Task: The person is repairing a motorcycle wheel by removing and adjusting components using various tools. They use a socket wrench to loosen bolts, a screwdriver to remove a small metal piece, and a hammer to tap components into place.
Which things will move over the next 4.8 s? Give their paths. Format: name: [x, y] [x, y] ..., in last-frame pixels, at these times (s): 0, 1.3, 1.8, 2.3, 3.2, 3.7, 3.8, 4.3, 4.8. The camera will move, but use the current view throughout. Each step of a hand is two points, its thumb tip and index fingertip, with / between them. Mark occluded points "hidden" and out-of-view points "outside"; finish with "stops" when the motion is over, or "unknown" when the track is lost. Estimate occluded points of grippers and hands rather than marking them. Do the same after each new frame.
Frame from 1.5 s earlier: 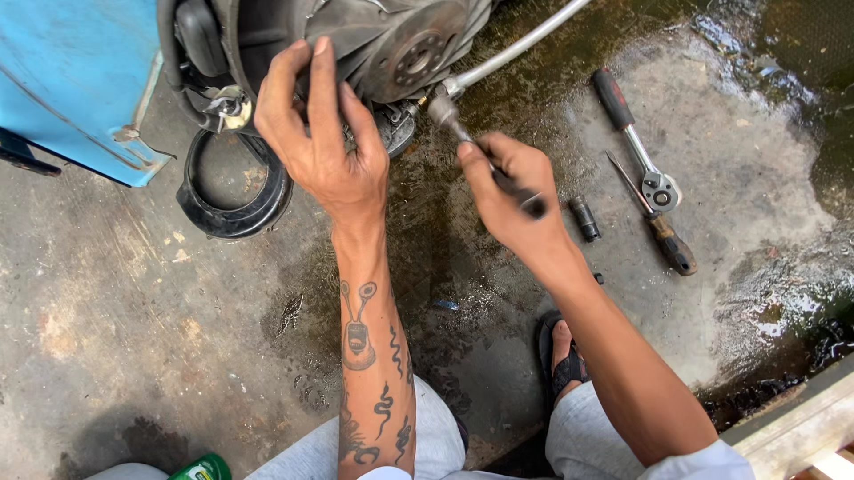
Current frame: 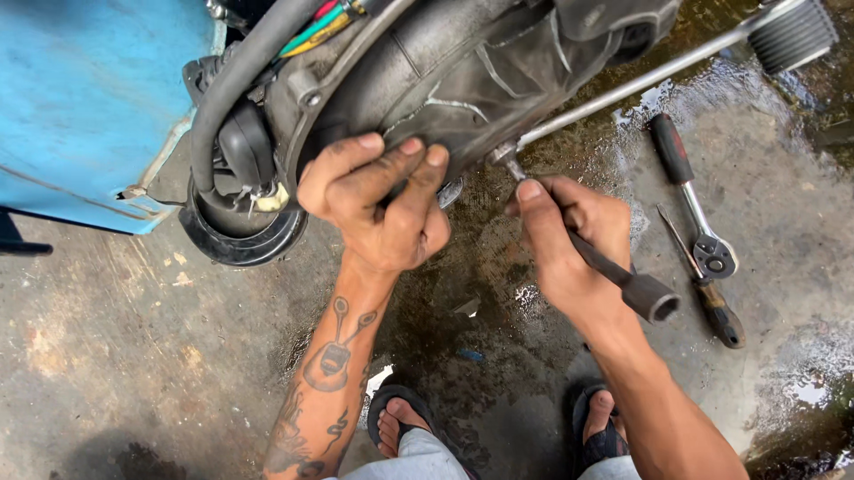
Y-shaped socket wrench: [566, 232] [551, 237] [545, 238] [568, 223] [561, 241] [553, 230] [556, 224] [563, 238] [557, 239]
left hand: [425, 174]/[440, 151] [416, 167]/[422, 163] stops
right hand: [525, 184]/[506, 216] [531, 208]/[532, 212] [522, 205]/[524, 208] [529, 181]/[503, 208] [532, 204]/[507, 226] [527, 207]/[519, 224] [529, 199]/[521, 218] [548, 184]/[538, 191] [527, 210]/[516, 222]

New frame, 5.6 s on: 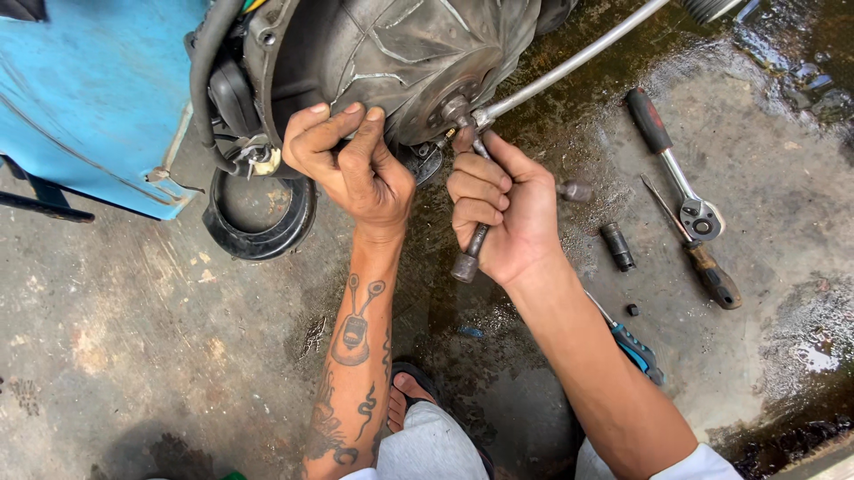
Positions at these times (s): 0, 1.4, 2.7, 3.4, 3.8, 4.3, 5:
Y-shaped socket wrench: [499, 187] [504, 181] [508, 176] [515, 172] [524, 206] [505, 187] [505, 172]
left hand: [376, 117]/[382, 113] [374, 127]/[380, 121] [369, 132]/[373, 126] [373, 130]/[377, 129] [370, 137]/[376, 131] [390, 106]/[387, 67] [384, 109]/[388, 83]
right hand: [486, 137]/[471, 135] [527, 220]/[505, 160] [479, 134]/[462, 125] [482, 134]/[459, 136] [493, 188]/[490, 214] [478, 156]/[483, 129] [476, 141]/[469, 122]

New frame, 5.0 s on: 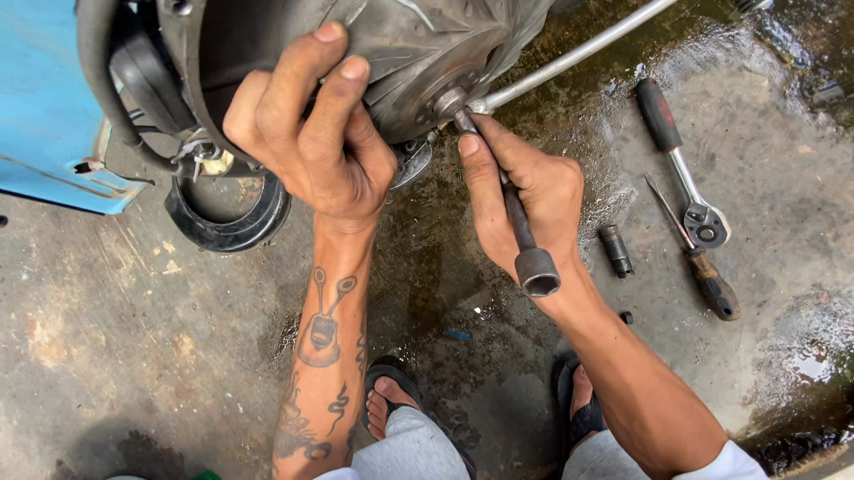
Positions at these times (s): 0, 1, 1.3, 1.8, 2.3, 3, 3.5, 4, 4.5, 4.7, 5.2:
Y-shaped socket wrench: [503, 180] [507, 192] [497, 189] [506, 198] [516, 189] [511, 192] [511, 192] [516, 178] [501, 193] [516, 183] [513, 183]
left hand: [349, 105]/[354, 69] [336, 121]/[326, 95] [335, 124]/[325, 98] [336, 126]/[321, 100] [330, 118]/[328, 106] [339, 125]/[326, 112] [320, 123]/[321, 115] [333, 132]/[324, 118] [326, 133]/[315, 117] [338, 163]/[316, 130] [489, 264]/[496, 229]
right hand: [470, 143]/[462, 117] [529, 253]/[540, 231] [464, 166]/[449, 130] [464, 150]/[431, 131] [486, 133]/[445, 132] [529, 187]/[465, 211] [472, 149]/[467, 119] [492, 128]/[448, 125] [484, 168]/[475, 114] [531, 205]/[515, 138] [586, 234]/[617, 177]

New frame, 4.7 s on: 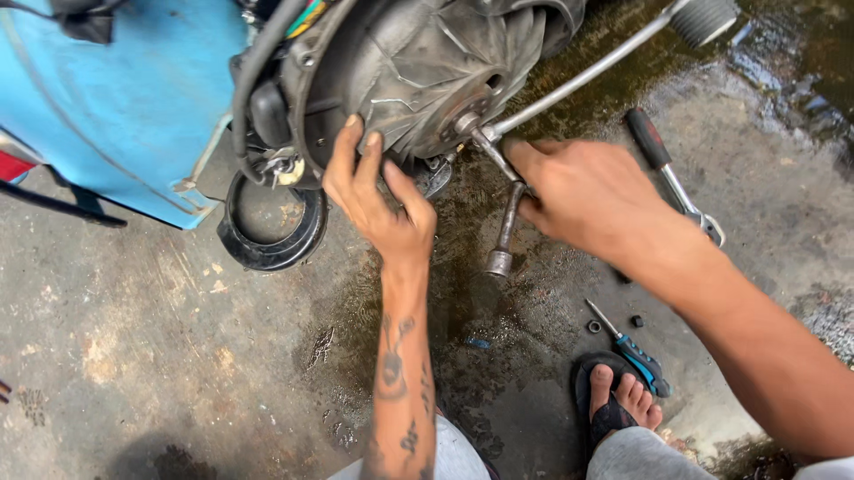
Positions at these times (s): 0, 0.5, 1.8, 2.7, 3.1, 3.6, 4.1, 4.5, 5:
Y-shaped socket wrench: [519, 184] [520, 189] [547, 213] [529, 188] [547, 227] [606, 233] [613, 224] [606, 219] [686, 306]
small metal nut: hidden hidden hidden hidden hidden [466, 118] [470, 128] [490, 141] hidden
left hand: [385, 165]/[372, 141] [500, 248]/[505, 222] [430, 198]/[444, 181] [401, 191]/[416, 169] [447, 183]/[458, 166] [467, 119]/[467, 137] [471, 131]/[476, 144] [497, 146]/[498, 160] [589, 266]/[573, 264]
right hand: [532, 200]/[516, 150] [569, 207]/[585, 161] [515, 201]/[507, 160] [504, 171]/[477, 150] [521, 206]/[510, 164] [577, 215]/[578, 183] [584, 212]/[578, 181] [588, 229]/[581, 192] [685, 311]/[665, 308]

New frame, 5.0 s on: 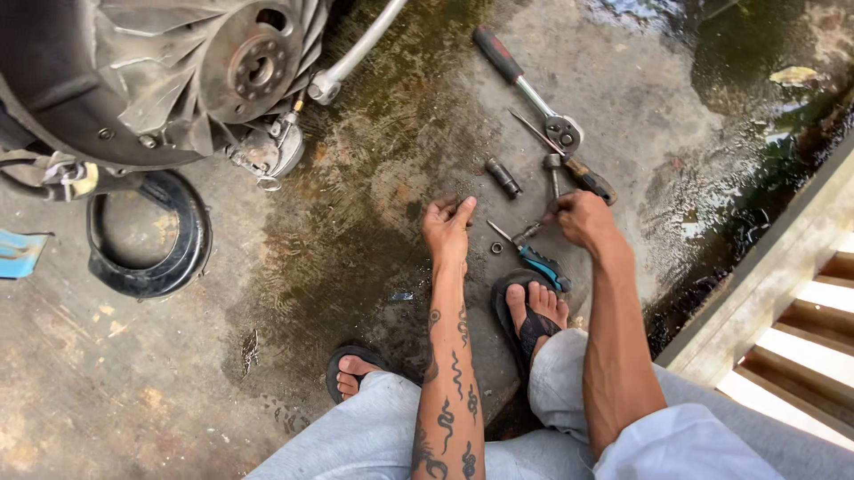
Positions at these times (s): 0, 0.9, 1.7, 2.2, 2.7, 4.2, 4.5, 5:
flathead screwdriver with worn brown handle: [566, 159] [451, 135] [385, 148] [393, 147] [405, 154] [524, 189] stops
thin metal washer: hidden hidden [257, 72] [259, 76] [281, 90] [361, 130] [344, 134] [264, 77]
left hand: [471, 196]/[459, 197] [319, 149]/[312, 134] [266, 115]/[265, 101] [261, 94]/[277, 87] [263, 94]/[276, 89] [344, 138]/[344, 124] [328, 142]/[325, 127] [275, 141]/[275, 125]
right hand: [564, 212]/[550, 215] [509, 180]/[485, 152] [436, 196]/[426, 159] [446, 191]/[435, 156] [458, 190]/[444, 149] [381, 136]/[383, 127] [344, 135]/[345, 131] [270, 85]/[270, 83]

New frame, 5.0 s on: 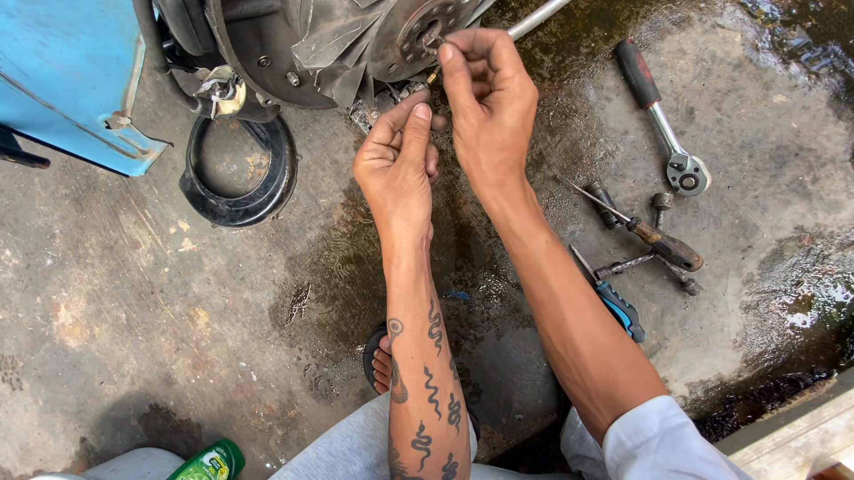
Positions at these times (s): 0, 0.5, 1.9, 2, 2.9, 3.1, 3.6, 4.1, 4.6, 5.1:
small metal nut: hidden hidden [399, 132] [409, 125] [440, 45] [430, 35] stops
left hand: [422, 110]/[424, 94] [400, 116]/[408, 104] [401, 137]/[385, 106] [413, 135]/[398, 105] [394, 101]/[399, 74] [379, 107]/[389, 85] [386, 112]/[393, 94] [393, 123]/[392, 105] stops
right hand: [447, 51]/[447, 49] [433, 34]/[439, 46] [437, 82]/[426, 43] [445, 91]/[436, 58] [437, 62]/[447, 42] [432, 50]/[432, 39] [431, 42]/[442, 31] [428, 43]/[429, 34] [424, 45]/[439, 33] [425, 44]/[428, 37]

